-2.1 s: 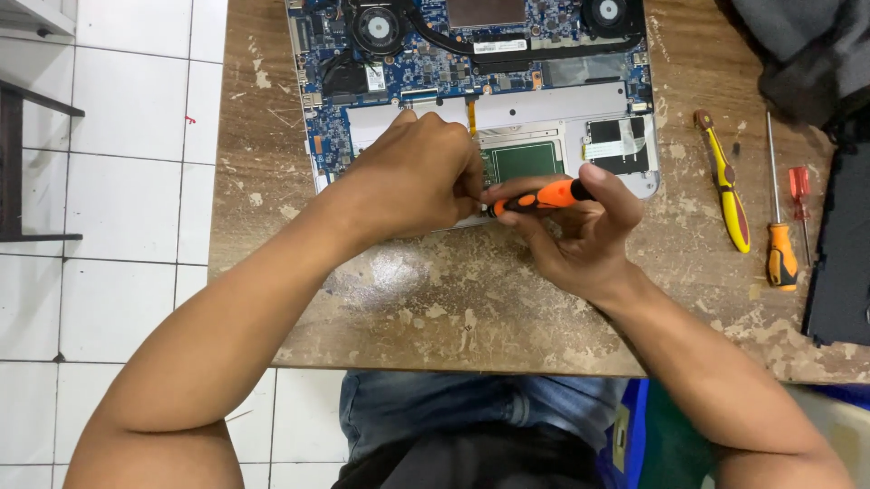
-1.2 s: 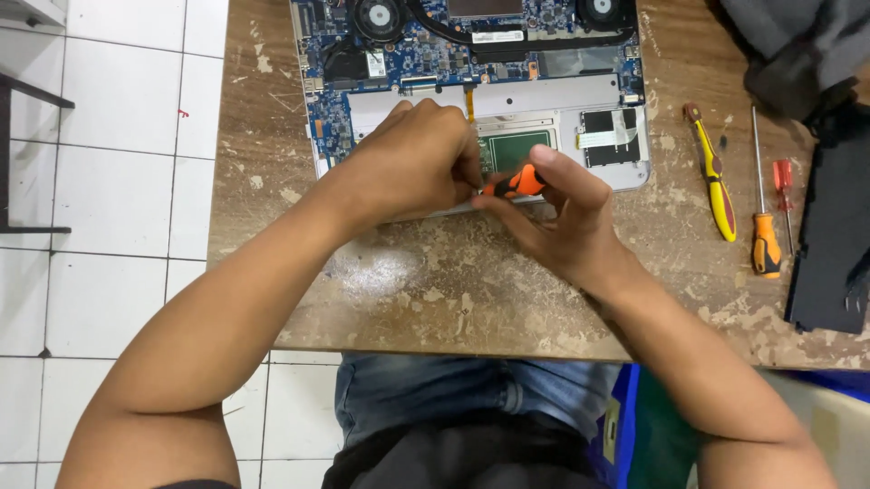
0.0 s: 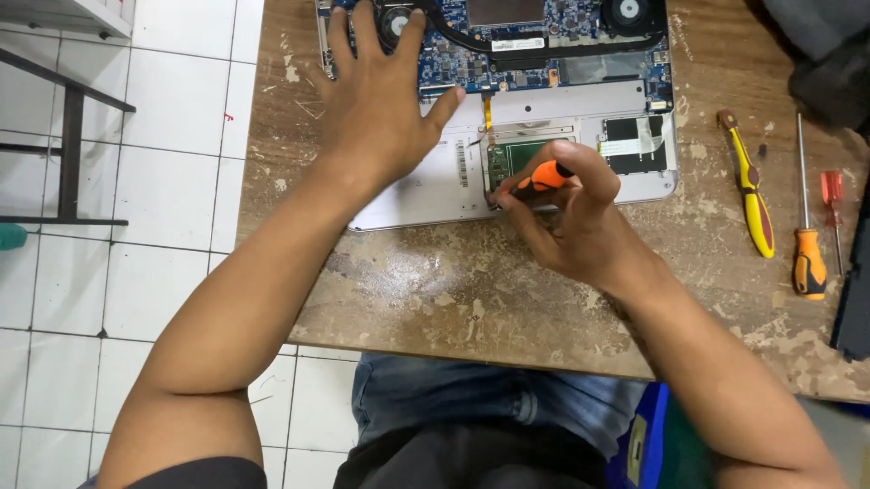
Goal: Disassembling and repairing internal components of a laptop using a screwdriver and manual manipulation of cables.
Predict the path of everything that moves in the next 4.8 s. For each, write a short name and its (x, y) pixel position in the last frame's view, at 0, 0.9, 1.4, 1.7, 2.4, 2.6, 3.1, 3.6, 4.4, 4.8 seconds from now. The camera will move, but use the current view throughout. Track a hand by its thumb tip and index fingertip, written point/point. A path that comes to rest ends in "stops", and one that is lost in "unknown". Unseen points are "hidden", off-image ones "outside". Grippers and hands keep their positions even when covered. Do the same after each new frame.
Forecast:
orange and black precision screwdriver: (536, 181) (522, 161) (495, 173) (482, 176) (417, 221) (402, 221) (365, 226) (402, 208) (390, 231) (392, 228)
opened silver laptop with exposed motherboard: (495, 84) (504, 108) (489, 114) (484, 118) (487, 121) (482, 121) stops
left hand: (458, 88)/(415, 16) (413, 146)/(365, 148) (367, 189)/(320, 168) (363, 199)/(338, 182) (360, 200)/(344, 179) (360, 199)/(344, 182) (357, 198)/(341, 179) (357, 200)/(344, 174) (362, 211)/(343, 202) (366, 215)/(334, 194)
right hand: (501, 202)/(553, 154) (489, 194)/(543, 135) (467, 197)/(512, 150) (453, 206)/(499, 142) (410, 239)/(435, 194) (396, 242)/(410, 196) (364, 245)/(340, 199) (384, 224)/(401, 160) (378, 257)/(389, 195) (380, 251)/(392, 191)

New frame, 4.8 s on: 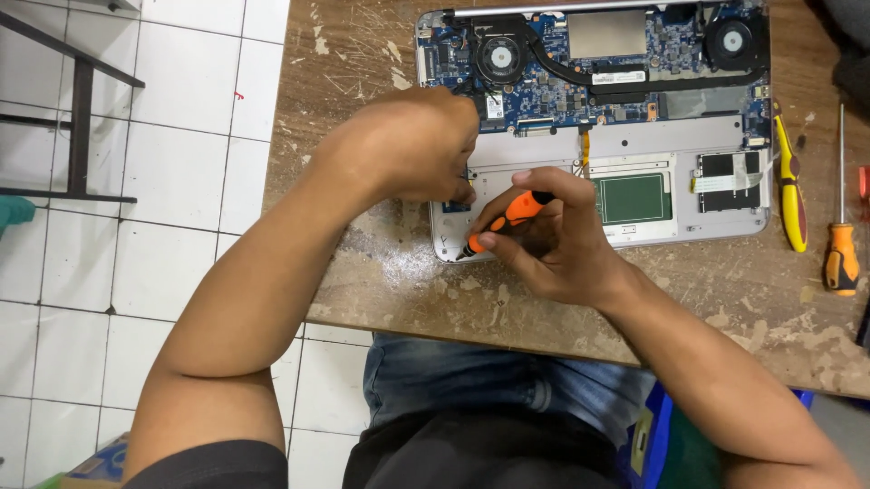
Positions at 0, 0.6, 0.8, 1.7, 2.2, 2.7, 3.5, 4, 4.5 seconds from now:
orange and black precision screwdriver: (508, 220) (509, 219) (512, 220) (520, 209) (517, 214) (518, 210) (540, 179) (531, 180) (528, 182)
opened silver laptop with exposed motherboard: (595, 125) (606, 123) (606, 123) (605, 123) (607, 122) (610, 124) (614, 100) stops
left hand: (467, 205)/(437, 183) (470, 200)/(440, 188) (468, 200)/(443, 188) (470, 203)/(438, 187) (469, 203)/(435, 191) (460, 213)/(451, 194) (465, 182)/(429, 174) (467, 180)/(438, 175) (467, 181)/(441, 175)
right hand: (486, 242)/(521, 185) (486, 245)/(523, 193) (485, 247)/(525, 192) (493, 235)/(538, 173) (492, 238)/(535, 177) (491, 232)/(539, 174) (508, 195)/(569, 144) (501, 199)/(557, 149) (501, 201)/(556, 149)

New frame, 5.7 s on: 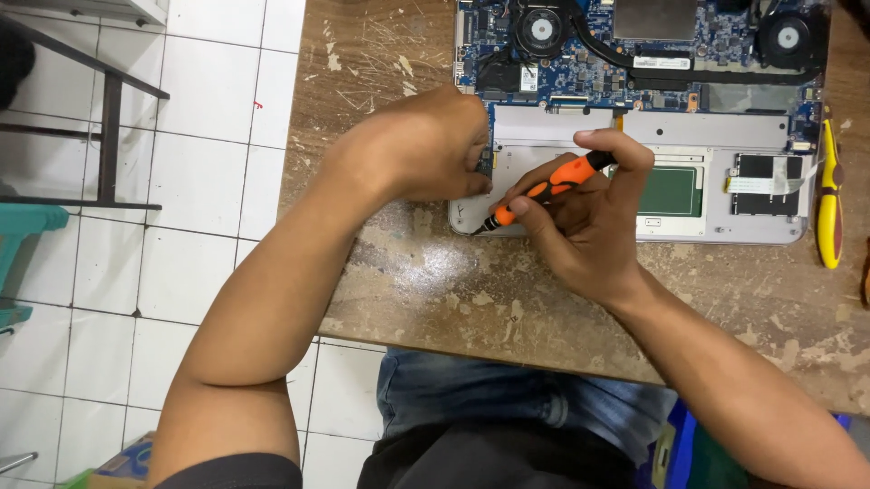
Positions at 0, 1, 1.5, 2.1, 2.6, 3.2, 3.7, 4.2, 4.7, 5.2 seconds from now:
orange and black precision screwdriver: (548, 189) (544, 187) (541, 190) (553, 188) (557, 189) (570, 191) (558, 199) (573, 190) (636, 174) (634, 172)
opened silver laptop with exposed motherboard: (636, 107) (638, 106) (638, 107) (637, 107) (635, 108) (640, 109) (639, 110) (646, 111) (679, 120) (681, 114)
left hand: (480, 193)/(453, 187) (478, 192)/(457, 186) (479, 192)/(458, 182) (482, 196)/(454, 184) (494, 199)/(451, 191) (458, 253)/(452, 248) (455, 231)/(431, 220) (466, 230)/(437, 230) (478, 202)/(454, 215) (516, 188)/(470, 207)
right hand: (517, 204)/(576, 153) (514, 204)/(572, 151) (514, 205)/(574, 155) (525, 199)/(590, 152) (526, 204)/(595, 150) (536, 203)/(614, 150) (528, 212)/(595, 158) (539, 198)/(615, 144) (594, 172)/(703, 124) (583, 172)/(696, 136)

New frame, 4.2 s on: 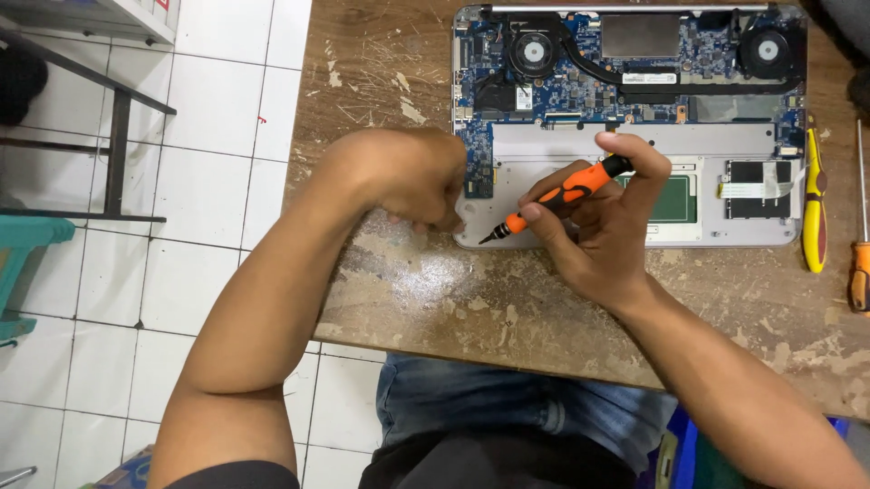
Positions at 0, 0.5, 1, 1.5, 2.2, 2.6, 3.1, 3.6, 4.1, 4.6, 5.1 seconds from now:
orange and black precision screwdriver: (560, 197) (619, 181) (617, 179) (612, 184) (591, 194) (584, 201) (601, 199) (594, 196) (587, 201) (581, 209) (583, 217)
opened silver laptop with exposed motherboard: (628, 122) (659, 131) (662, 125) (665, 125) (669, 125) (667, 126) (668, 124) (670, 121) (669, 124) (669, 125) (682, 124)
left hand: (461, 236)/(433, 236) (472, 209)/(449, 222) (508, 195)/(465, 214) (515, 202)/(459, 219) (507, 205)/(459, 221) (503, 207)/(456, 223) (503, 207)/(457, 222) (495, 219)/(463, 219) (493, 229)/(463, 223) (481, 241)/(463, 228) (515, 239)/(472, 224)
right hand: (529, 205)/(597, 153) (580, 180)/(678, 134) (570, 179)/(671, 145) (563, 192)/(663, 159) (554, 208)/(630, 161) (554, 216)/(621, 170) (564, 213)/(645, 171) (560, 214)/(630, 163) (563, 215)/(624, 162) (557, 225)/(609, 175) (558, 239)/(599, 195)

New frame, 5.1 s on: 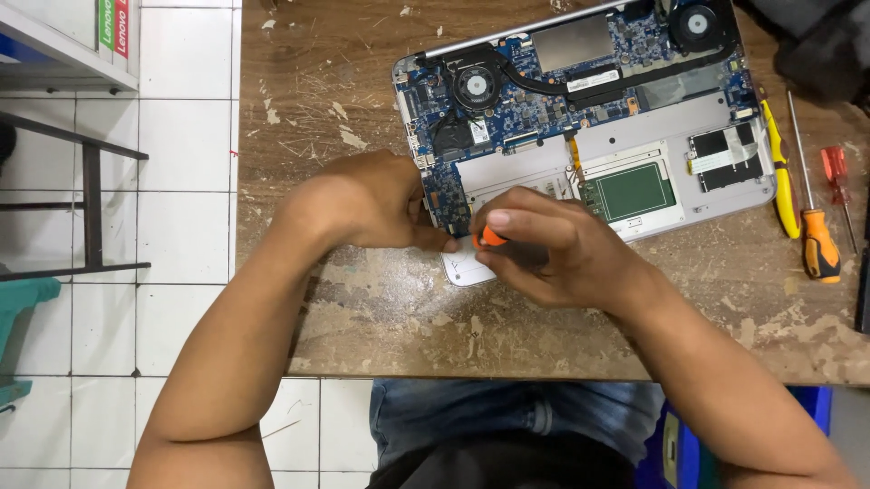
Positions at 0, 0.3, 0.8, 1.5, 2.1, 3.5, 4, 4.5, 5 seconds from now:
orange and black precision screwdriver: (491, 235) (493, 233) (475, 253) (478, 264) (487, 269) (497, 264) (511, 257) (525, 250) (540, 242)
opened silver laptop with exposed motherboard: (582, 130) (587, 131) (570, 139) (559, 180) (567, 182) (573, 185) (588, 181) stops
left hand: (443, 260)/(403, 249) (451, 248)/(408, 242) (420, 257)/(387, 248) (383, 265)/(359, 245) (445, 180)/(383, 189) (495, 178)/(499, 145) (521, 182)/(520, 133) (518, 192)/(507, 142) (528, 207)/(533, 177)
right hand: (479, 256)/(489, 217) (487, 248)/(493, 215) (477, 260)/(478, 246) (470, 274)/(479, 253) (482, 281)/(488, 258) (497, 275)/(503, 250) (518, 270)/(528, 256) (521, 261)/(533, 242) (522, 254)/(539, 223)

